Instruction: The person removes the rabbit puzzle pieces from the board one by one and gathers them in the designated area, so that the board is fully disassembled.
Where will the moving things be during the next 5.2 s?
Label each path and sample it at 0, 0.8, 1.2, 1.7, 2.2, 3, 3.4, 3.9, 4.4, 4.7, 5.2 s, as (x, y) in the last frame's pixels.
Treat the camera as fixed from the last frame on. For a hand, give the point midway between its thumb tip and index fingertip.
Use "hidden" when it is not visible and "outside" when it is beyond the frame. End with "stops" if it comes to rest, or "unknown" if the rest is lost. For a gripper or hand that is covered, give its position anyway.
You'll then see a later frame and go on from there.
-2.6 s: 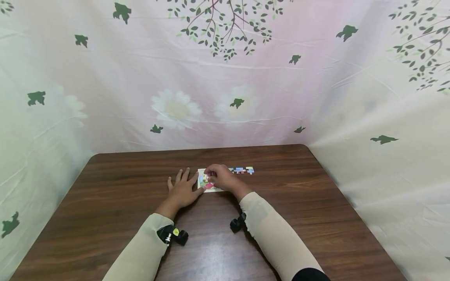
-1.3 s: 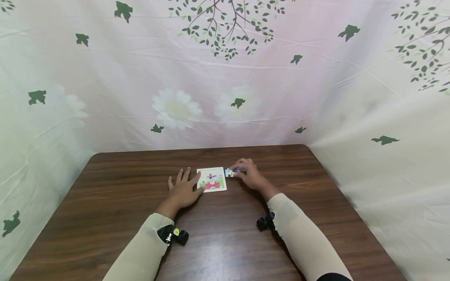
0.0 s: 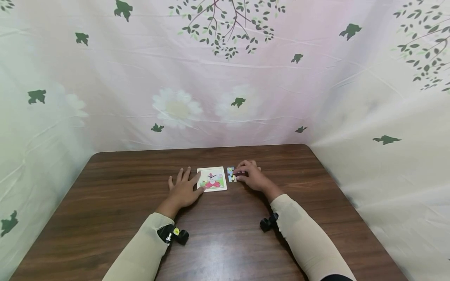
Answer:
right hand: (237, 177) (237, 179) (232, 177) (221, 177) (214, 178) stops

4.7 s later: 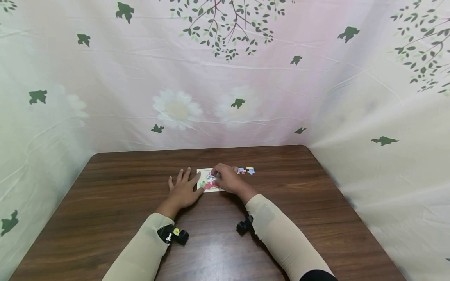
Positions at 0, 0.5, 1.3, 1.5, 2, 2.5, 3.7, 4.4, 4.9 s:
rabbit face center puzzle piece: (212, 177) (212, 176) (217, 172) (221, 172) (230, 172) (238, 172) (241, 177) stops
right hand: (214, 180) (213, 179) (221, 174) (224, 174) (234, 174) (243, 174) (247, 179) stops

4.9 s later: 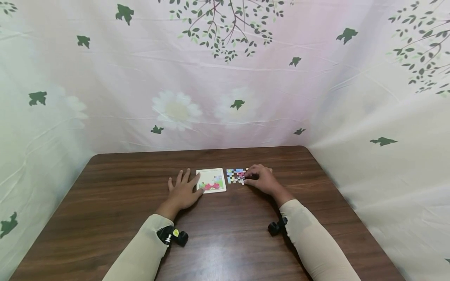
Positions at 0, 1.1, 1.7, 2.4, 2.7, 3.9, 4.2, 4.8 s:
pale blue and white edge puzzle piece: (218, 179) (218, 179) (217, 179) (217, 178) (217, 178) (220, 176) (226, 176) (241, 175)
right hand: (247, 180) (226, 179) (221, 180) (222, 180) (221, 180) (225, 175) (230, 176) (244, 176)

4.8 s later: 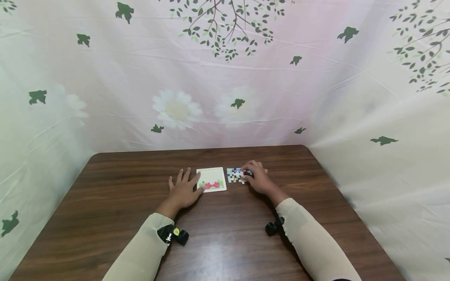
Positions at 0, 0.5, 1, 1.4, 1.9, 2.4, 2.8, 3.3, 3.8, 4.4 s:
pale blue and white edge puzzle piece: (241, 174) (249, 175) (252, 176) (252, 177) (251, 177) (252, 178) (251, 178) hidden hidden (252, 178)
right hand: (245, 175) (254, 175) (257, 176) (258, 177) (258, 178) (258, 179) (257, 178) (251, 174) (237, 173) (217, 178)

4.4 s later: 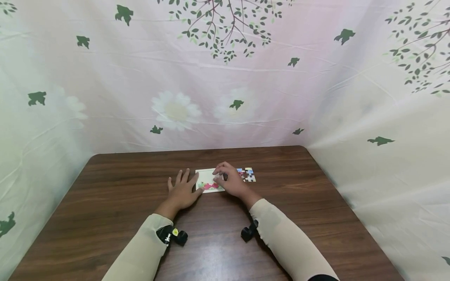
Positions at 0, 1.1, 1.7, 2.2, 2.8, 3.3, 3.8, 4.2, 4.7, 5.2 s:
green corner puzzle piece: (201, 187) (201, 187) (201, 187) (201, 188) (202, 187) (201, 186) (201, 186) (201, 185) (205, 182) (218, 183)
right hand: (216, 179) (206, 189) (207, 189) (207, 189) (207, 188) (207, 188) (206, 188) (206, 187) (210, 183) (223, 185)

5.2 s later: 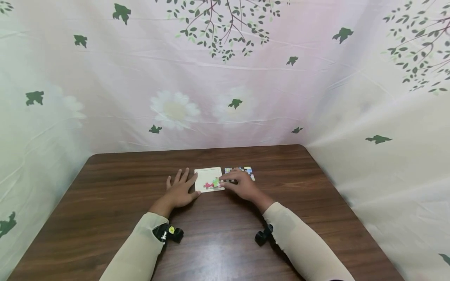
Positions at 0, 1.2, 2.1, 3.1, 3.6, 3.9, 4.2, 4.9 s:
green corner puzzle piece: (217, 182) (230, 187) (231, 187) (231, 188) (230, 189) (230, 189) hidden hidden
right hand: (222, 184) (235, 188) (236, 190) (237, 192) (235, 188) (230, 186) (224, 186) (213, 187)

